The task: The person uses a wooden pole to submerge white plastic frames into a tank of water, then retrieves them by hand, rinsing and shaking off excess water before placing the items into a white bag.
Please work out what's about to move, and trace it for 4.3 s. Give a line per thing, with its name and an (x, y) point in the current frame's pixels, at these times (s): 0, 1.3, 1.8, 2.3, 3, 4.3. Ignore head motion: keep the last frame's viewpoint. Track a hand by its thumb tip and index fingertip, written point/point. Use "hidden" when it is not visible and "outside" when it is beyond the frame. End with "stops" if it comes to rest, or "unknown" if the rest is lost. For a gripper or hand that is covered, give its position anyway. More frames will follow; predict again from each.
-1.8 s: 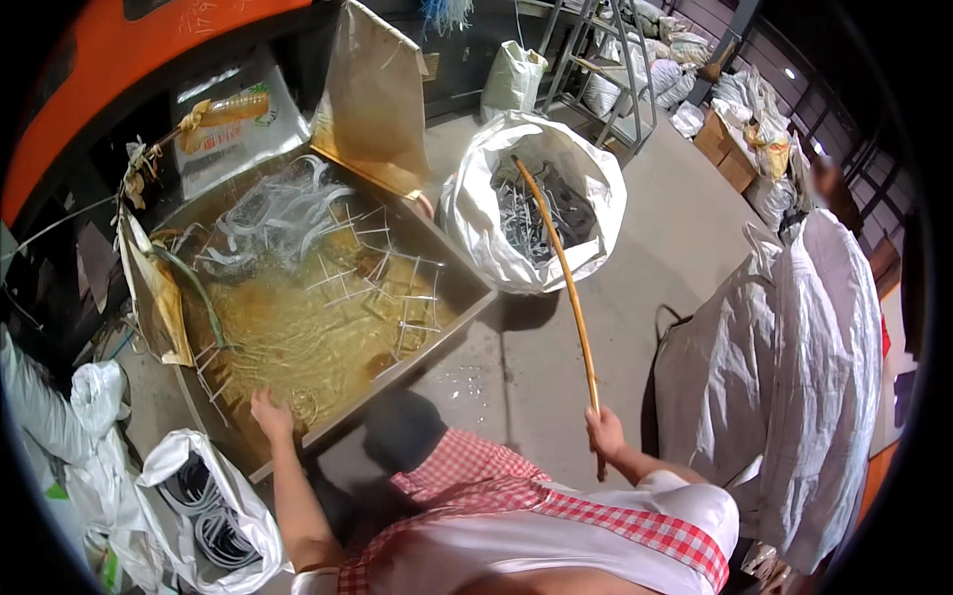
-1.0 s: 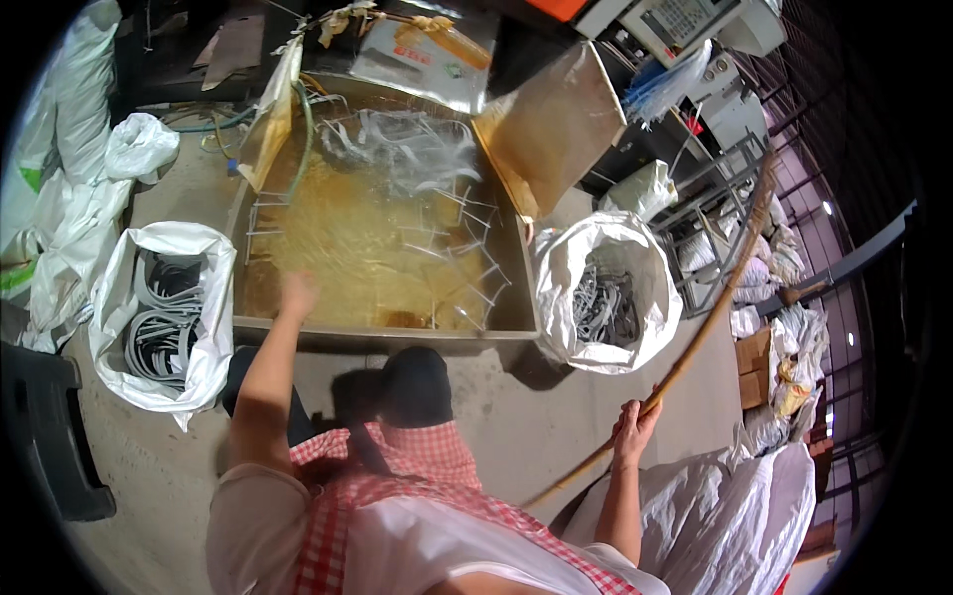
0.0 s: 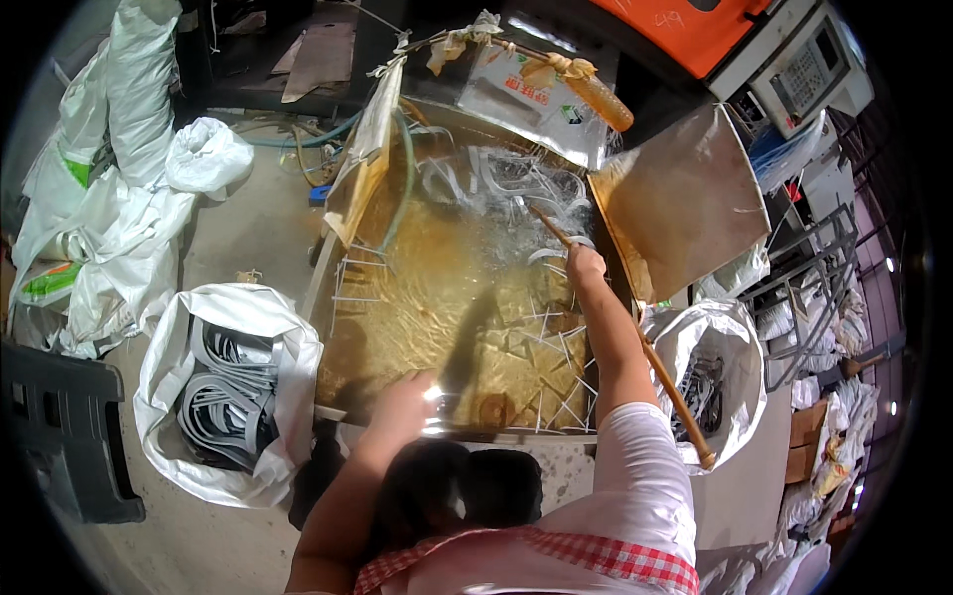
long wooden pole: (614, 305) (585, 190) (562, 227) (670, 343) (657, 331) (517, 366)
bunch of grey-white plastic frames: (514, 201) (524, 264) (513, 276) (475, 343) (453, 358) (442, 367)
grey-white double-loop plastic frame: hidden hidden hidden (534, 202) (539, 194) (490, 218)
left hand: (436, 397)/(433, 371) (467, 393)/(466, 390) (456, 389)/(453, 382) (455, 398)/(457, 371) (448, 401)/(447, 376) (441, 404)/(438, 379)
right hand: (574, 246)/(577, 256) (597, 202)/(586, 190) (568, 222)/(563, 219) (628, 339)/(595, 322) (625, 286)/(615, 268) (515, 371)/(513, 351)

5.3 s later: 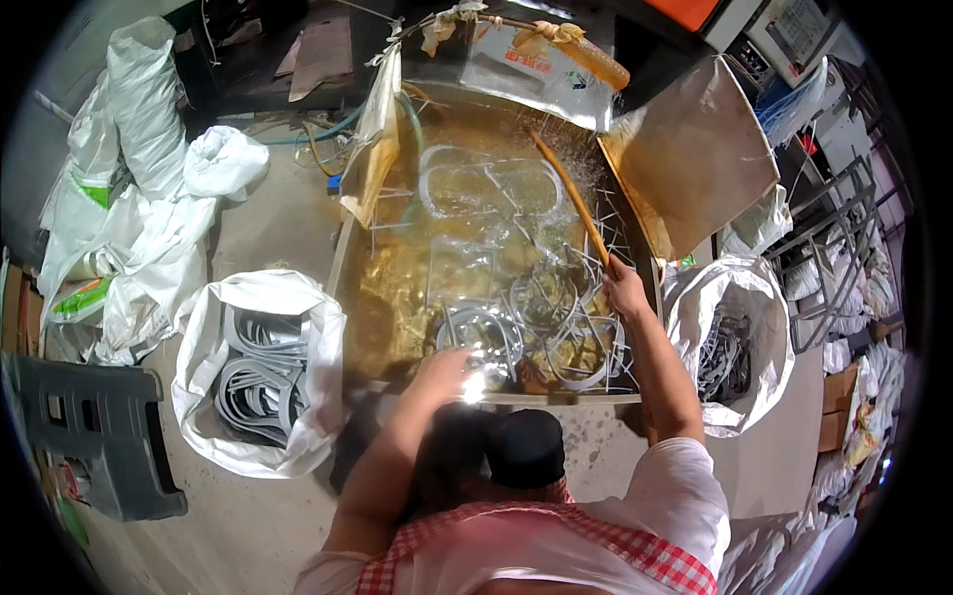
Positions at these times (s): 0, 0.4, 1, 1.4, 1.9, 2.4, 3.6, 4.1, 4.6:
long wooden pole: (614, 280) (625, 331) (615, 339) (590, 319) (621, 293) (628, 318) (652, 303) (718, 397) (681, 391)
grey-white double-loop plastic frame: (490, 186) (490, 186) (490, 186) (490, 186) (555, 174) (576, 185) (558, 205) (550, 222) (550, 222)
right hand: (603, 283)/(606, 262) (622, 344)/(626, 323) (612, 373)/(615, 352) (572, 304)/(570, 295) (613, 239)/(612, 230) (625, 323)/(632, 305) (651, 315)/(654, 297) (702, 374)/(700, 356) (653, 347)/(650, 329)

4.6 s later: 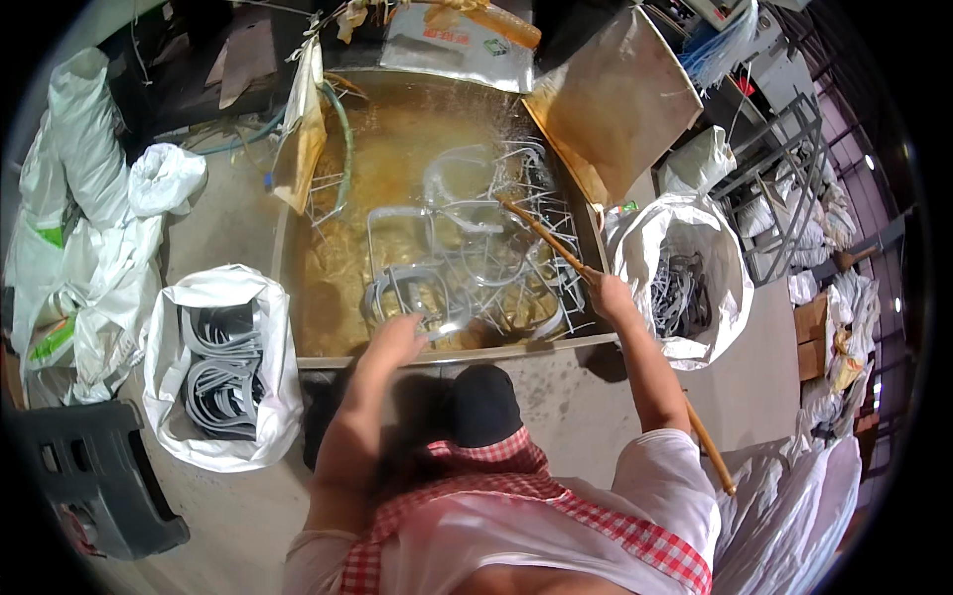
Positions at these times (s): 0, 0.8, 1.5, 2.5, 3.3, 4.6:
long wooden pole: (630, 323) (714, 388) (643, 298) stops
bunch of grey-white plastic frames: (412, 302) (420, 304) (406, 302) (361, 290) (402, 278) (415, 293)
left hand: (422, 338)/(417, 316) (402, 345)/(396, 327) (389, 332)/(379, 313) (360, 300)/(343, 282) (366, 292)/(356, 276) (418, 305)/(416, 277)
right hand: (597, 286)/(590, 269) (708, 412)/(713, 398) (445, 333)/(439, 323) (370, 278)/(365, 284) (435, 252)/(438, 252) (449, 224)/(457, 202)

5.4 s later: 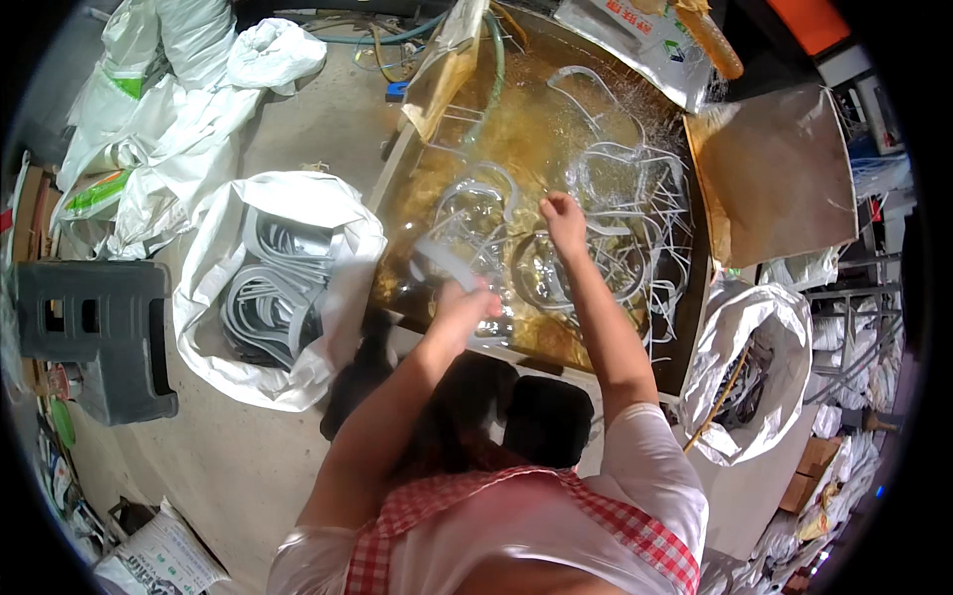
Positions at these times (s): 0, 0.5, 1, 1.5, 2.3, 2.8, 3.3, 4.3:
bunch of grey-white plastic frames: (459, 256) (453, 251) (493, 206) (494, 188) (454, 199) (526, 269) (511, 279) (536, 218)
left hand: (491, 292)/(492, 285) (463, 293)/(461, 288) (490, 262)/(491, 253) (503, 249)/(496, 240) (501, 255)/(488, 238) (533, 294)/(543, 258) (512, 312)/(533, 295) (511, 265)/(462, 210)
right hand: (540, 203)/(545, 205) (497, 211)/(495, 220) (659, 173)/(668, 175) (657, 195)/(660, 192) (651, 177)/(661, 157) (544, 228)/(535, 206) (527, 255)/(505, 197) (567, 201)/(586, 153)

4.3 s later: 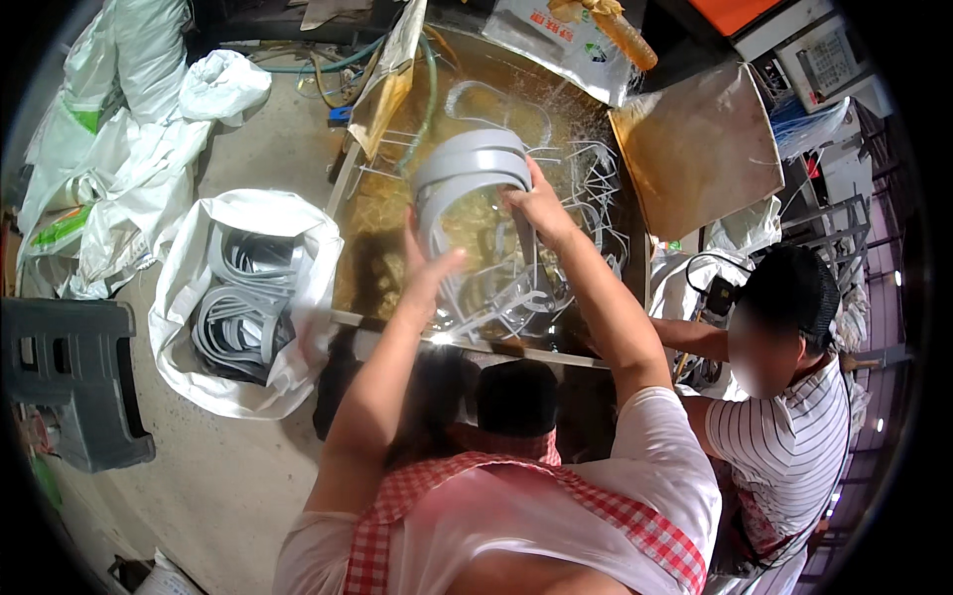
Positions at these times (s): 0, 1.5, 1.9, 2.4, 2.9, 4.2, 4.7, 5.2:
bunch of grey-white plastic frames: (476, 208) (413, 188) (453, 190) (475, 197) (187, 242) (250, 308) stops
bunch of grey-white plastic frames: (533, 305) (533, 305) (533, 305) (533, 305) (533, 305) (533, 305) (531, 258) (486, 214)
left hand: (460, 247)/(411, 209) (388, 234)/(369, 218) (419, 226)/(406, 216) (420, 229)/(402, 210) (144, 266)/(140, 252) (470, 263)/(464, 249) (472, 266)/(468, 252) (452, 282)/(441, 250)
right hand: (503, 191)/(515, 149) (495, 267)/(506, 231) (475, 228)/(486, 209) (503, 215)/(503, 207) (329, 296)/(333, 274) (488, 339)/(507, 315) (483, 328)/(482, 303) (489, 229)/(481, 213)

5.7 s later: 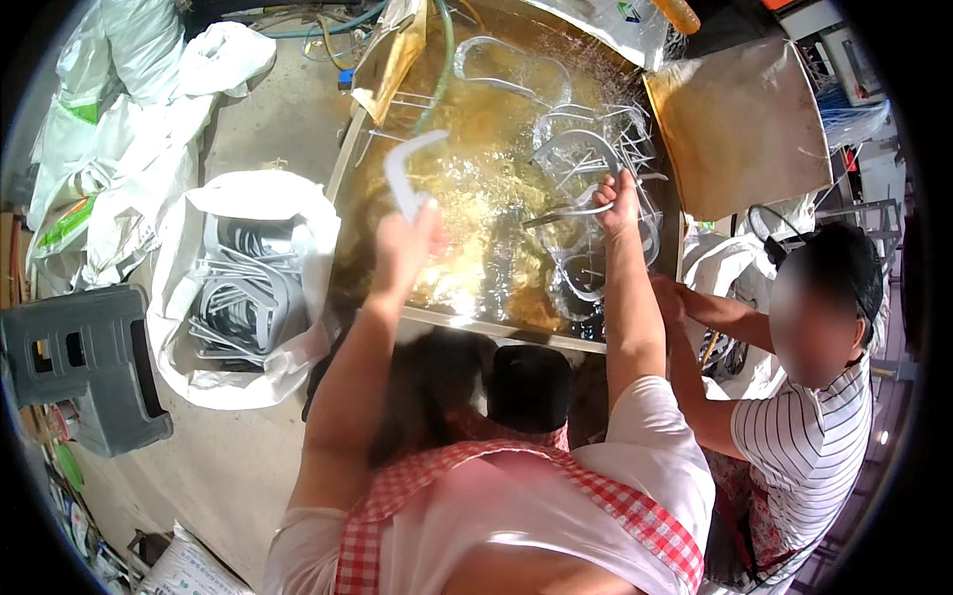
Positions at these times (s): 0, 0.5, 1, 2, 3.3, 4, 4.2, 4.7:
bunch of grey-white plastic frames: (410, 178) (462, 233) (471, 192) (531, 244) (401, 211) (294, 252) (333, 270) (409, 200)
left hand: (436, 208)/(440, 223) (428, 195)/(447, 198) (448, 201)/(442, 187) (485, 236)/(487, 237) (458, 235)/(450, 237) (450, 208)/(460, 189) (488, 278)/(508, 248) (459, 196)/(411, 154)
right hand: (622, 170)/(612, 174) (492, 198)/(483, 210) (566, 290)/(570, 267) (460, 324)/(460, 319) (530, 172)/(522, 167) (504, 251)/(493, 230) (493, 168)/(478, 129) (522, 157)/(522, 152)

